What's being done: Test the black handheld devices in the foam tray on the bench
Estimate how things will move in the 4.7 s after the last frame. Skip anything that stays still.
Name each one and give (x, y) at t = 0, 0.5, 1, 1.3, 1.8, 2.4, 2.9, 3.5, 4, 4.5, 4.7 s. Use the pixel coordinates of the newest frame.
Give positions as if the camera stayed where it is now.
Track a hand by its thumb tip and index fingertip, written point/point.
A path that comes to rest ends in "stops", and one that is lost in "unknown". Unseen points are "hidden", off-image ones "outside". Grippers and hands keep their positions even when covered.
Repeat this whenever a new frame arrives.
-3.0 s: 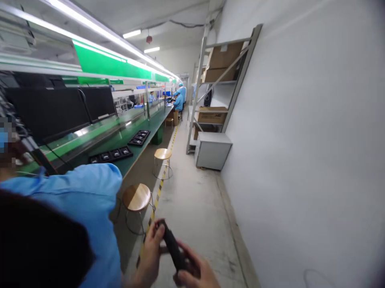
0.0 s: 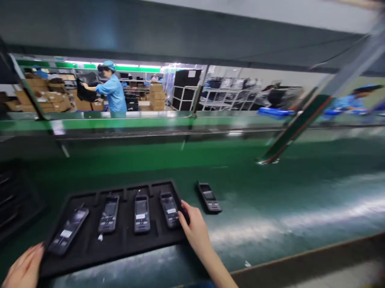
black foam tray: (117, 228) (132, 221) stops
black handheld device: (69, 230) (78, 217) (102, 216) (109, 216) (76, 222) (77, 218) stops
right hand: (181, 212)/(181, 203) (171, 210)/(177, 200) (111, 240)/(116, 211) (120, 233)/(121, 210) (150, 223)/(145, 213) (145, 230)/(144, 218) (170, 222)/(170, 208) (175, 225)/(175, 215) (159, 229)/(157, 214) (154, 224)/(153, 213) (152, 226)/(151, 215)

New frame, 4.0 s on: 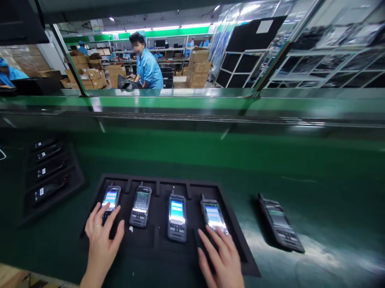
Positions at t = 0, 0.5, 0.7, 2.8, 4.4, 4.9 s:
left hand: (120, 220)/(121, 209) (140, 226)/(145, 213) (139, 226)/(145, 216) (113, 223)/(112, 204) (116, 207)/(113, 191) (108, 215)/(109, 202)
right hand: (201, 250)/(199, 231) (195, 242)/(194, 227) (193, 244)/(190, 229) (185, 238)/(180, 220) unknown

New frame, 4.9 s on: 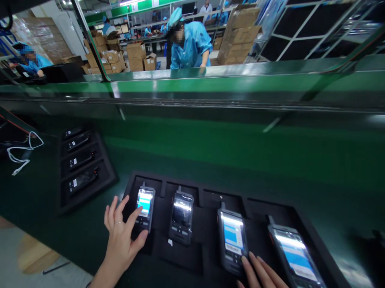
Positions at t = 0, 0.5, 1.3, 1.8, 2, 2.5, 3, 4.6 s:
left hand: (141, 224)/(141, 208) (139, 223)/(139, 208) (134, 220)/(140, 206) (133, 221)/(138, 208) (133, 221)/(137, 209) (134, 231)/(141, 222) (145, 232)/(148, 222) (135, 232)/(140, 225)

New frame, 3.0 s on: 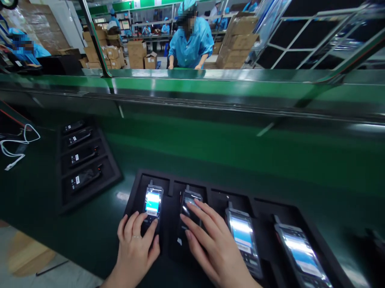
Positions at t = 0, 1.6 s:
left hand: (156, 233)/(158, 222) (145, 232)/(150, 225)
right hand: (193, 228)/(181, 217) (164, 200)/(158, 195)

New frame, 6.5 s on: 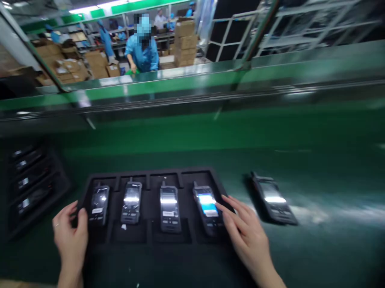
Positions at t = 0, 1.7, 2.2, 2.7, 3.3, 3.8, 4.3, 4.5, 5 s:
black handheld device: (99, 205) outside outside outside outside (109, 245) (83, 222) (82, 226) (82, 226)
black handheld device: (132, 202) (132, 202) (132, 202) (132, 202) (132, 202) (132, 202) (132, 202) (133, 201) (135, 262)
left hand: (84, 206)/(78, 201) outside/(123, 220) outside/(124, 228) outside/(130, 234) outside/(131, 215) (121, 243)/(99, 195) (124, 201)/(108, 183) (140, 199)/(129, 175) (145, 253)/(120, 204)
right hand: (227, 215)/(216, 203) outside outside/(158, 261) outside/(162, 271) outside/(155, 252) (155, 267)/(162, 218) (158, 210)/(173, 190) (160, 222)/(162, 203) outside

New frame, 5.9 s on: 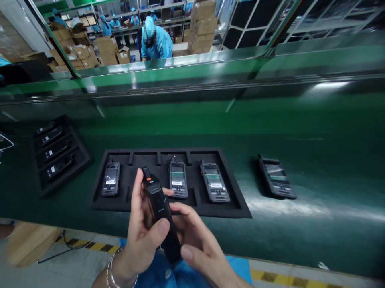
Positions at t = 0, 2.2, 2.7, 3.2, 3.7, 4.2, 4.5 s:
black handheld device: (161, 218) hidden hidden (382, 254) (203, 222) (166, 216) (165, 211)

